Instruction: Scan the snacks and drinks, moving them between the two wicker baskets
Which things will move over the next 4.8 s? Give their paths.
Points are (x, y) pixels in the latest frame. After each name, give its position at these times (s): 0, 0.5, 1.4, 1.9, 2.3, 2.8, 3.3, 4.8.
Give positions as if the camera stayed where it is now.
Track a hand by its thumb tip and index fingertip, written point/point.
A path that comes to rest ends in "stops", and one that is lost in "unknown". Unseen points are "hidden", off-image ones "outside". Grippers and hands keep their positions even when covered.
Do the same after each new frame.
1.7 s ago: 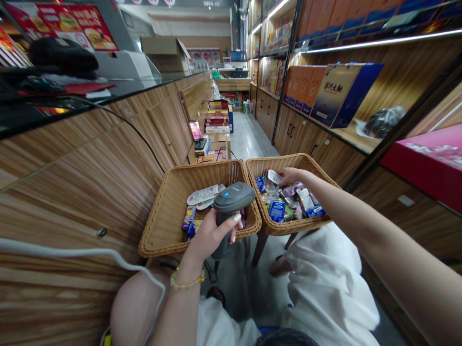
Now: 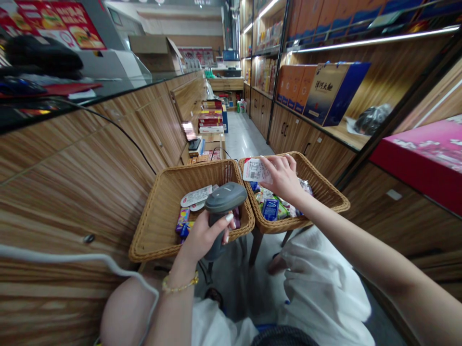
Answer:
white snack packet with red edge: (256, 170) (214, 182) stops
blue snack pack: (255, 186) (255, 186) (254, 180) (259, 174) (260, 176) (260, 177) hidden hidden
blue snack pack: (270, 209) (270, 209) (270, 209) (270, 209) (270, 209) (270, 209) (270, 209) (261, 177)
right hand: (260, 180)/(258, 157) (256, 168)/(249, 160) (253, 185)/(262, 188) (268, 177)/(267, 173) (271, 181)/(270, 177) (272, 181)/(269, 177) (261, 180)/(255, 178) (266, 184)/(264, 177)

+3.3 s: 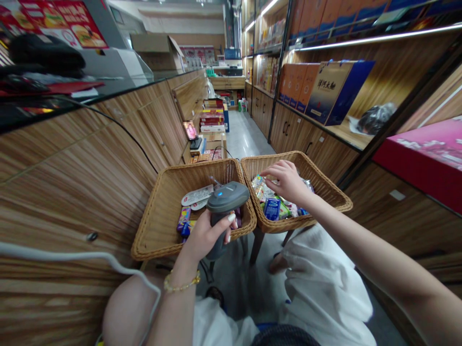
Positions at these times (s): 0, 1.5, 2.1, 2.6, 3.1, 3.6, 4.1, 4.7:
blue snack pack: (272, 209) (264, 176) (264, 175) (208, 199) stops
green snack box: hidden (274, 206) (274, 206) (274, 206) (274, 206) (271, 189) (265, 173) (263, 176)
right hand: (263, 180)/(257, 177) (268, 184)/(265, 176) (268, 186)/(265, 178) (259, 181)/(247, 176) (283, 217)/(262, 204) (279, 199)/(269, 182) (269, 184)/(270, 171) (265, 185)/(268, 172)

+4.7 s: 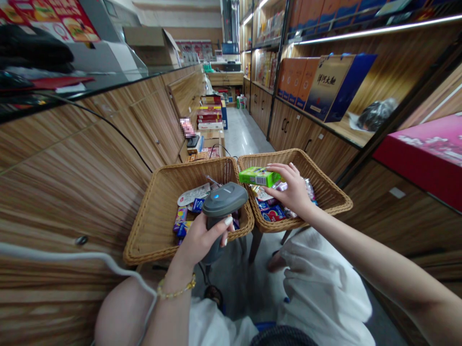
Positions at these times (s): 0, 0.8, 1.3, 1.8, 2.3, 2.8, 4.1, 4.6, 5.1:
green snack box: (260, 177) (237, 176) (221, 184) (221, 184) (221, 184) (221, 184) (221, 184) (221, 184) hidden
flat red snack packet: hidden hidden (285, 187) (285, 187) (286, 186) (279, 172) (260, 165) (237, 164) (189, 196)
right hand: (263, 185)/(266, 172) (237, 185)/(231, 165) (279, 166)/(271, 163) (293, 188)/(299, 185) (287, 189)/(295, 182) (276, 164)/(275, 154) (275, 143)/(275, 142) (251, 141)/(252, 143) (270, 182)/(270, 174)

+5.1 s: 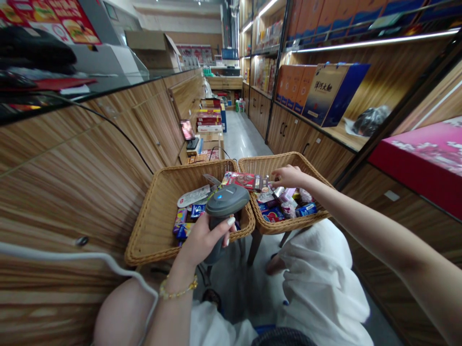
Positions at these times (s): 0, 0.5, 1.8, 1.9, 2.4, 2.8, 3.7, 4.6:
flat red snack packet: (277, 190) (267, 183) (263, 171) (257, 165) (204, 195) (204, 195) hidden hidden
clear pack of colorful candy: (259, 182) (259, 182) (259, 182) (259, 182) (259, 182) (259, 182) (289, 176) (282, 172)
right hand: (270, 183)/(270, 176) (264, 191)/(263, 173) (279, 156)/(278, 150) (271, 154)/(272, 147) (269, 176)/(260, 172) (273, 189)/(270, 188) (297, 169)/(294, 184) (291, 182)/(286, 177)

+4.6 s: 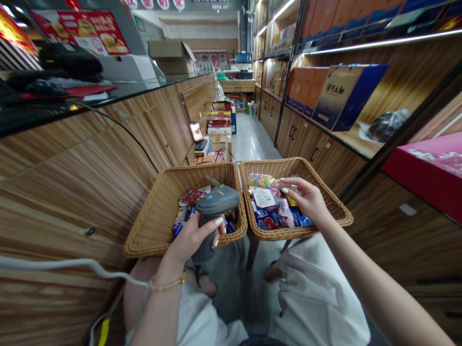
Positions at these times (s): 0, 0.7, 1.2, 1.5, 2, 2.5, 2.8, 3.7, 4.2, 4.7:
rounded white snack pouch with red logo: (264, 197) (264, 197) (264, 197) (264, 197) (264, 197) (264, 197) (264, 197) (268, 188) (271, 181) (272, 177)
right hand: (283, 190)/(280, 184) (284, 191)/(281, 185) (282, 192)/(279, 188) (283, 190)/(280, 185) (245, 180)/(234, 174) (275, 179)/(270, 179) (270, 192)/(266, 186) unknown

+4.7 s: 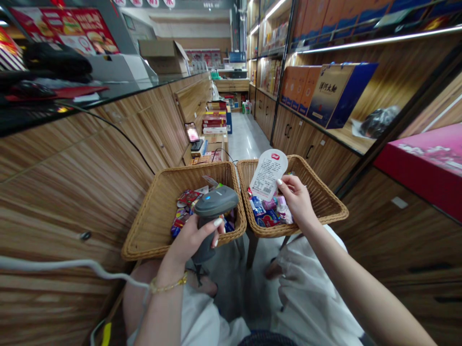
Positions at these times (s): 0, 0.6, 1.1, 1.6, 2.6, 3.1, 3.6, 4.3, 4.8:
rounded white snack pouch with red logo: (269, 175) (270, 175) (270, 176) (228, 171) (218, 182) stops
small clear-wrapped snack: (252, 187) (252, 187) (252, 187) (252, 187) (253, 189) (254, 182) (258, 186) (260, 187) (231, 177)
right hand: (277, 180)/(279, 186) (277, 182)/(279, 187) (278, 182)/(280, 189) (251, 177)/(247, 179) (247, 194)/(258, 184) (254, 193)/(257, 175) (260, 197)/(260, 171) (260, 200)/(261, 171) (245, 190)/(233, 165)

